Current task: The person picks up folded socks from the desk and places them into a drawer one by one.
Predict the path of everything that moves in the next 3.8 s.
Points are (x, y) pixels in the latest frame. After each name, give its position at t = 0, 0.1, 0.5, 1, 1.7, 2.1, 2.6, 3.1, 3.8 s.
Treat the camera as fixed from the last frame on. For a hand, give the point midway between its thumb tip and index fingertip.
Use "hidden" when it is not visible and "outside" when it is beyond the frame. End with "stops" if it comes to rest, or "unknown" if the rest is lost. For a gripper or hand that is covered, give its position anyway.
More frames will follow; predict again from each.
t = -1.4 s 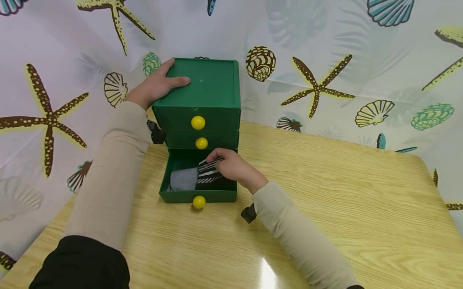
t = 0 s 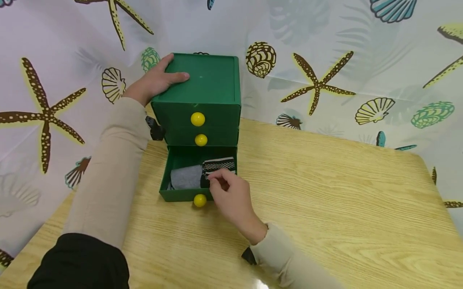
black and white striped folded socks: (218, 169) (218, 169) (218, 169) (219, 171) (220, 161) (219, 157) (219, 151) hidden hidden
green drawer with yellow knob: (198, 188) (198, 188) (198, 188) (200, 185) (201, 173) (201, 167) (202, 159) (203, 154) (203, 151)
gray folded socks: (186, 177) (186, 177) (186, 177) (186, 175) (188, 165) (187, 159) (188, 152) hidden hidden
right hand: (200, 177) (201, 185) (195, 197) (190, 188) (192, 177) (192, 171) (193, 164) (194, 158) (194, 154)

